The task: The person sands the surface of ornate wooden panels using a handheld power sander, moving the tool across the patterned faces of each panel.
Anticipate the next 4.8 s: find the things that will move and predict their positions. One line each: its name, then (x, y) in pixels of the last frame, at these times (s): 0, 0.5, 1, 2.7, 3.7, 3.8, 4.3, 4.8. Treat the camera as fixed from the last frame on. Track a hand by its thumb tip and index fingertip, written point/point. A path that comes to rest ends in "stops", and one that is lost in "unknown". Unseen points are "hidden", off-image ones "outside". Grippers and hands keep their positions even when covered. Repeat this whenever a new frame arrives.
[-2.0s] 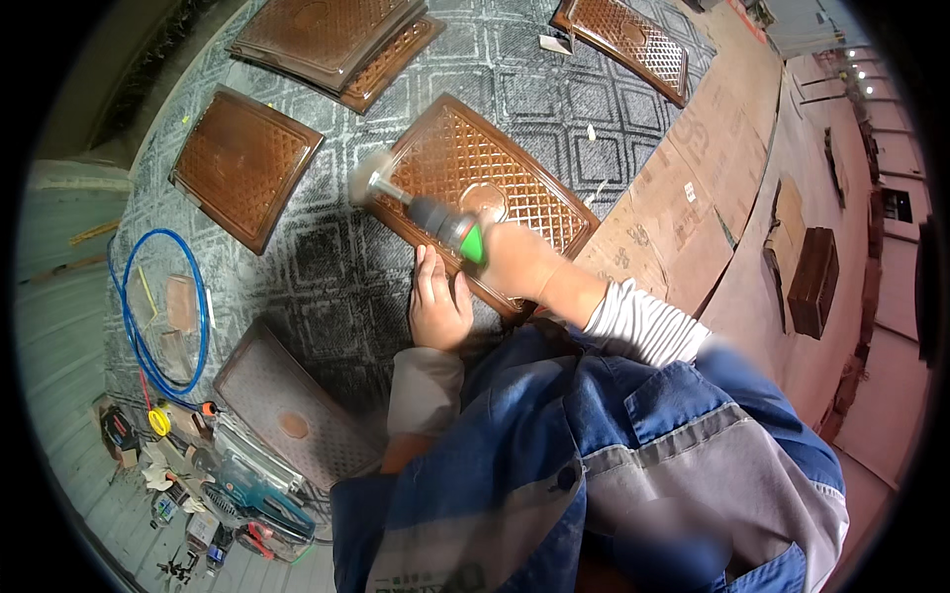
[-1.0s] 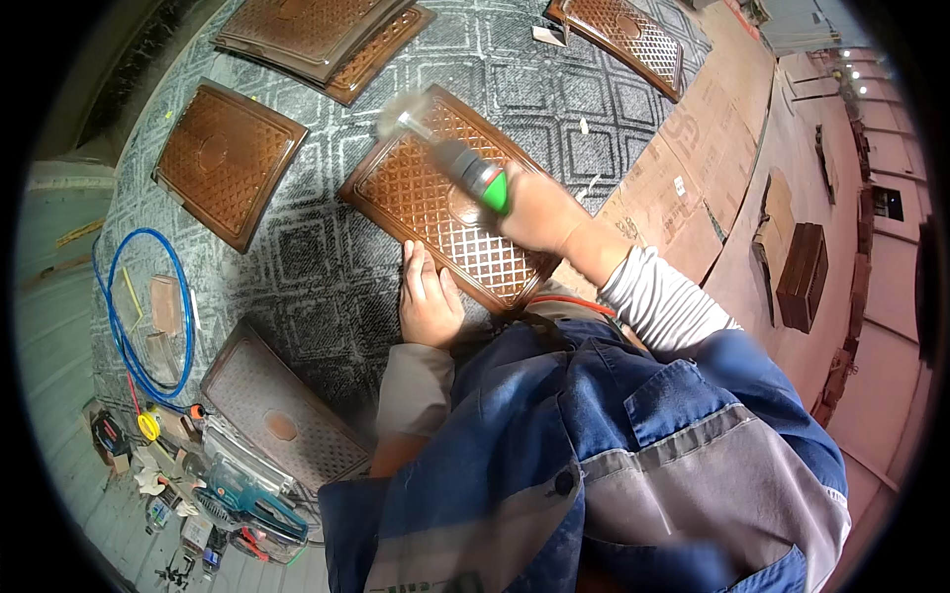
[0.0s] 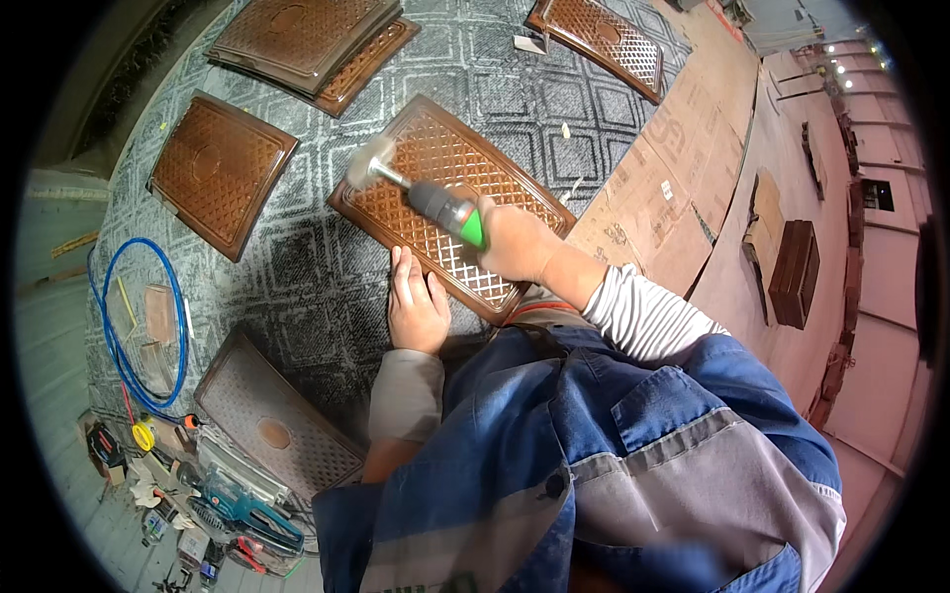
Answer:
green and black rotary sander: (450, 211) (461, 193) (456, 212) (559, 259) (542, 283) (552, 267) (544, 262) (491, 156)
brown lattice-carved wooden panel: (457, 208) (457, 208) (457, 208) (429, 158) stops
left hand: (430, 276)/(412, 254) (427, 278)/(408, 256) (428, 277)/(411, 257) (408, 230)/(410, 199) (409, 231)/(410, 200) (409, 231)/(410, 200) (409, 231)/(403, 199) (378, 218)/(362, 185)
right hand: (483, 244)/(490, 211) (497, 233)/(496, 203) (490, 251)/(490, 216) (583, 303)/(588, 278) (575, 322)/(577, 296) (580, 313)/(582, 287) (578, 296)/(580, 269) (500, 206)/(514, 180)

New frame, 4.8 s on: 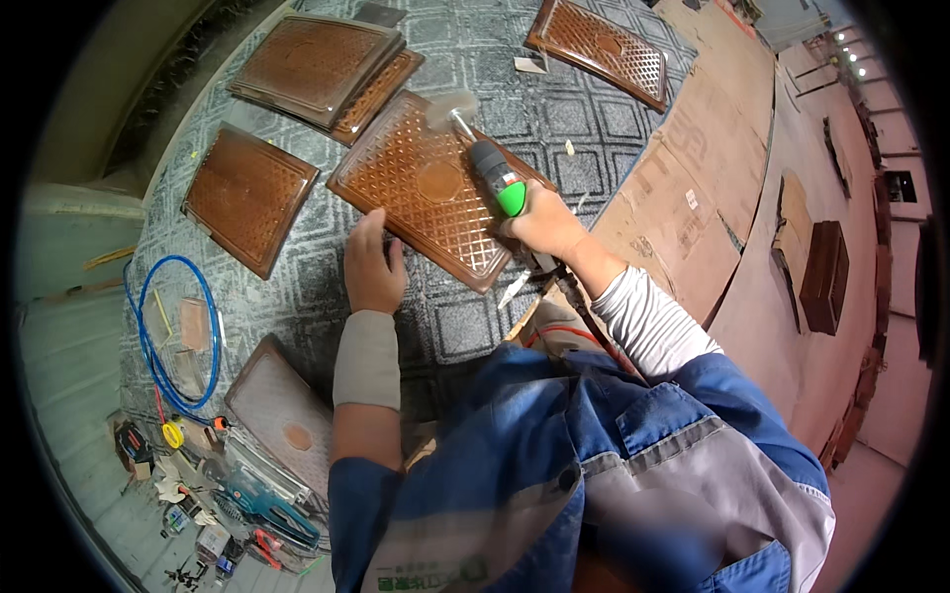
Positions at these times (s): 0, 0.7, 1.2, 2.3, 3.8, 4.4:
green and black rotary sander: (497, 176) (475, 184) (443, 238) (518, 196) (553, 188) (492, 216)
brown lattice-carved wooden panel: (438, 181) (459, 209) (480, 206) (496, 190) (511, 189) (507, 188)
left hand: (395, 238)/(379, 209) (381, 240)/(348, 247) (458, 282)/(385, 243) (461, 274)/(411, 243) (467, 288)/(451, 254) (467, 287)/(450, 254)
right hand: (507, 224)/(522, 198) (491, 229)/(506, 203) (461, 280)/(475, 246) (523, 246)/(534, 218) (572, 234)/(581, 211) (508, 268)/(521, 237)

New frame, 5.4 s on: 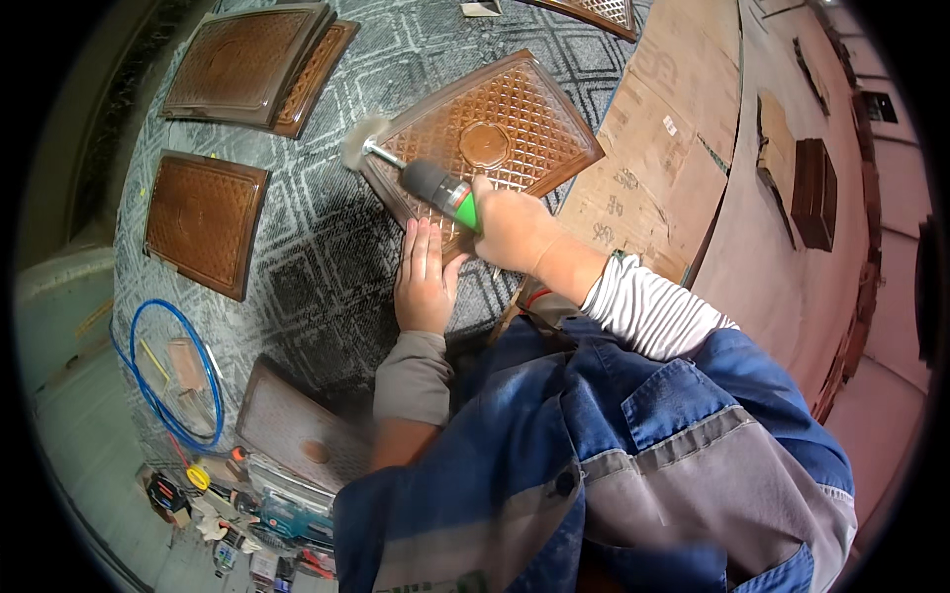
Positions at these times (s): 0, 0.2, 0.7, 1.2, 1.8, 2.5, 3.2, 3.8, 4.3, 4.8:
green and black rotary sander: (445, 193) (447, 181) (508, 145) (545, 128) (575, 134) (456, 150) (484, 146) (464, 161) (487, 151) (466, 198)
brown lattice-carved wooden panel: (484, 145) (477, 144) (472, 144) (472, 144) (468, 163) (457, 186) stops
left hand: (460, 256)/(435, 225) (453, 253)/(431, 223) (446, 253)/(429, 227) (445, 251)/(430, 224) (418, 176)/(355, 165) (423, 245)/(399, 215) (423, 246)/(400, 216) (426, 245)/(400, 216) (448, 252)/(429, 217) (443, 255)/(429, 222)
right hand: (487, 231)/(487, 195) (489, 224)/(489, 187) (535, 192)/(544, 161) (558, 172)/(572, 151) (569, 184)/(586, 169) (479, 198)/(494, 171) (495, 198)/(510, 172) (498, 204)/(505, 174) (509, 208)/(514, 177) (504, 238)/(507, 207)

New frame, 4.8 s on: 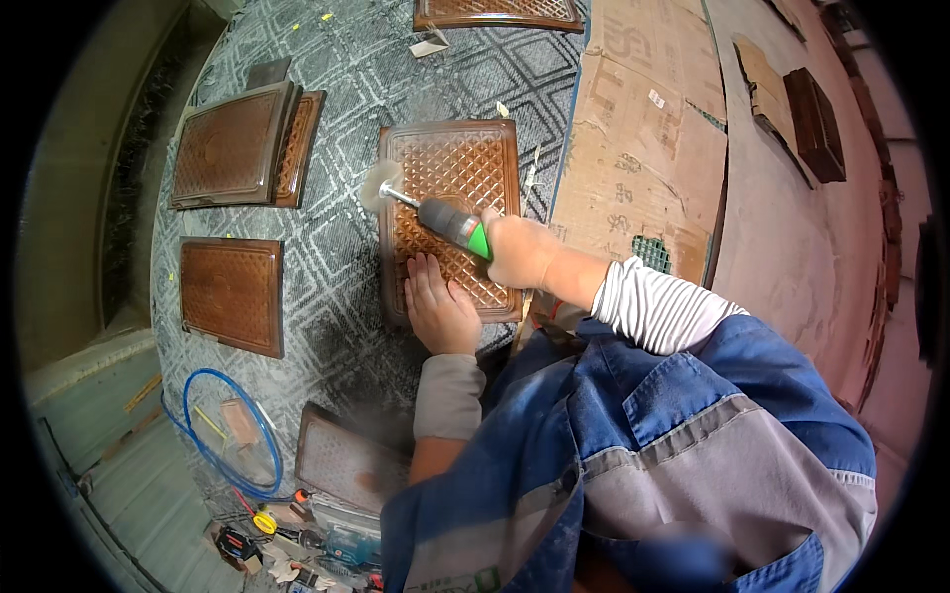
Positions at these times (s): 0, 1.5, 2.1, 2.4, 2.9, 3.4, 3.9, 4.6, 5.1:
green and black rotary sander: (459, 227) (507, 187) (474, 223) (461, 211) (495, 180) (472, 218) (483, 211) (465, 224) (501, 161)
left hand: (452, 282)/(431, 256) (452, 281)/(435, 254) (441, 290)/(406, 270) (439, 290)/(407, 269) (439, 291)/(407, 269) (440, 288)/(408, 269) (492, 320)/(422, 283) (498, 298)/(444, 266) (497, 296)/(448, 265)
right hand: (501, 254)/(499, 225) (525, 226)/(532, 203) (514, 254)/(514, 225) (502, 237)/(500, 208) (521, 231)/(522, 201) (516, 249)/(515, 217) (522, 249)/(520, 217) (510, 251)/(505, 220) (529, 211)/(533, 181)

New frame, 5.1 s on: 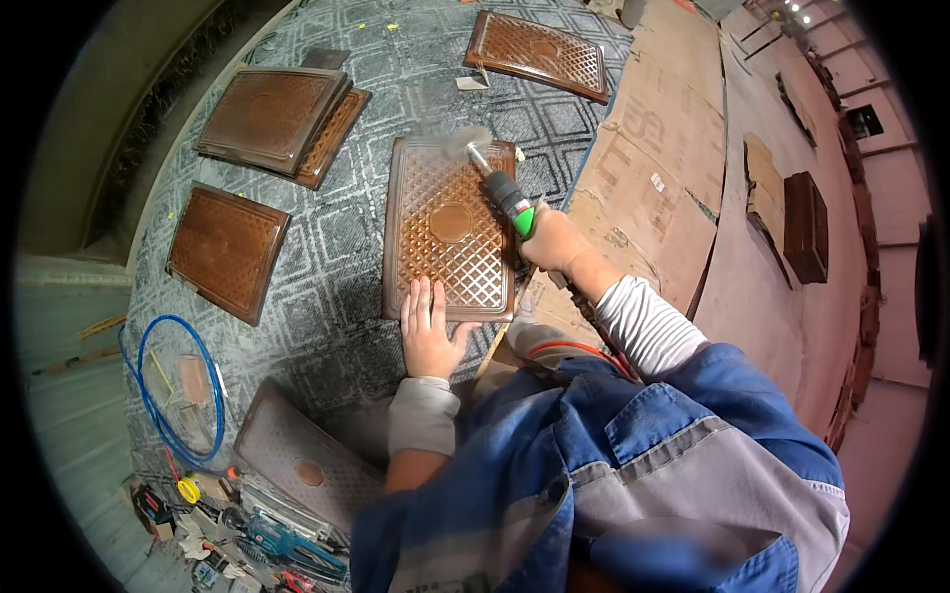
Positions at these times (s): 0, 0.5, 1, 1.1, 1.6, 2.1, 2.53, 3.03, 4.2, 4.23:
green and black rotary sander: (509, 202) (510, 214) (472, 261) (465, 264) (487, 238) (494, 224) (524, 217) (473, 273) (499, 230) (508, 221)
left hand: (475, 323)/(438, 282) (474, 323)/(441, 284) (474, 322)/(441, 284) (474, 322)/(441, 285) (473, 320)/(439, 290) (474, 322)/(440, 290) (472, 323)/(439, 289) (469, 323)/(437, 291) (460, 322)/(417, 290) (459, 322)/(416, 290)
right hand: (522, 251)/(531, 227) (534, 255)/(539, 233) (508, 291)/(508, 264) (505, 293)/(505, 265) (510, 286)/(513, 259) (517, 270)/(518, 248) (540, 259)/(542, 237) (511, 307)/(509, 279) (530, 267)/(529, 246) (535, 260)/(534, 240)

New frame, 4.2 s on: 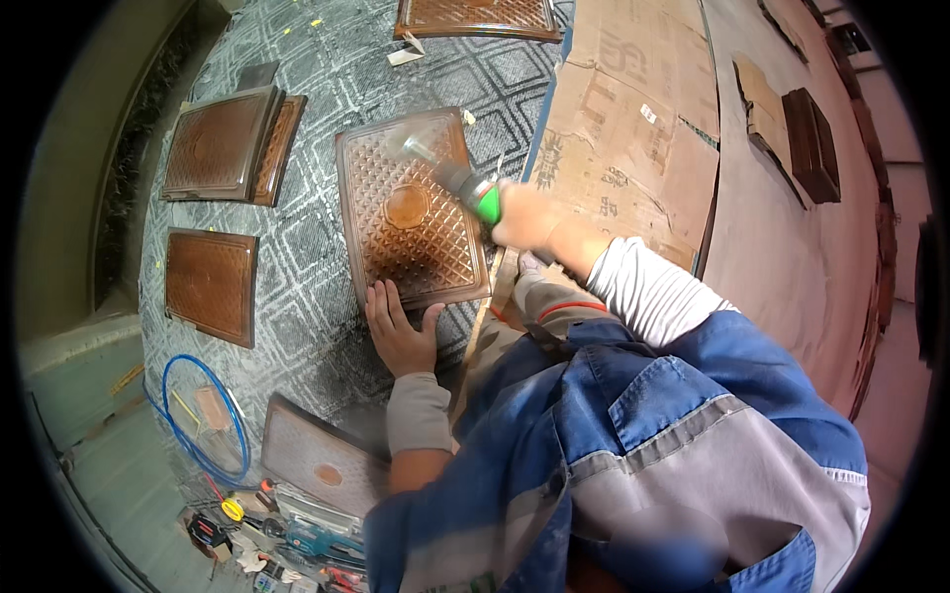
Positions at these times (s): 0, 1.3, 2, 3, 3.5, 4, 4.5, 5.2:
green and black rotary sander: (469, 190) (487, 200) (501, 229) (512, 243) (492, 243) (436, 278) (434, 286) (443, 296)
left hand: (441, 304)/(390, 281) (398, 315)/(371, 295) (395, 315)/(370, 295) (397, 312)/(371, 292) (398, 310)/(358, 298) (398, 309)/(353, 306) stops
right hand: (505, 226)/(504, 204) (524, 236)/(518, 210) (539, 258)/(532, 237) (543, 285)/(538, 265) (526, 268)/(518, 245) (477, 303)/(473, 276) (470, 323)/(468, 296) (480, 323)/(478, 295)

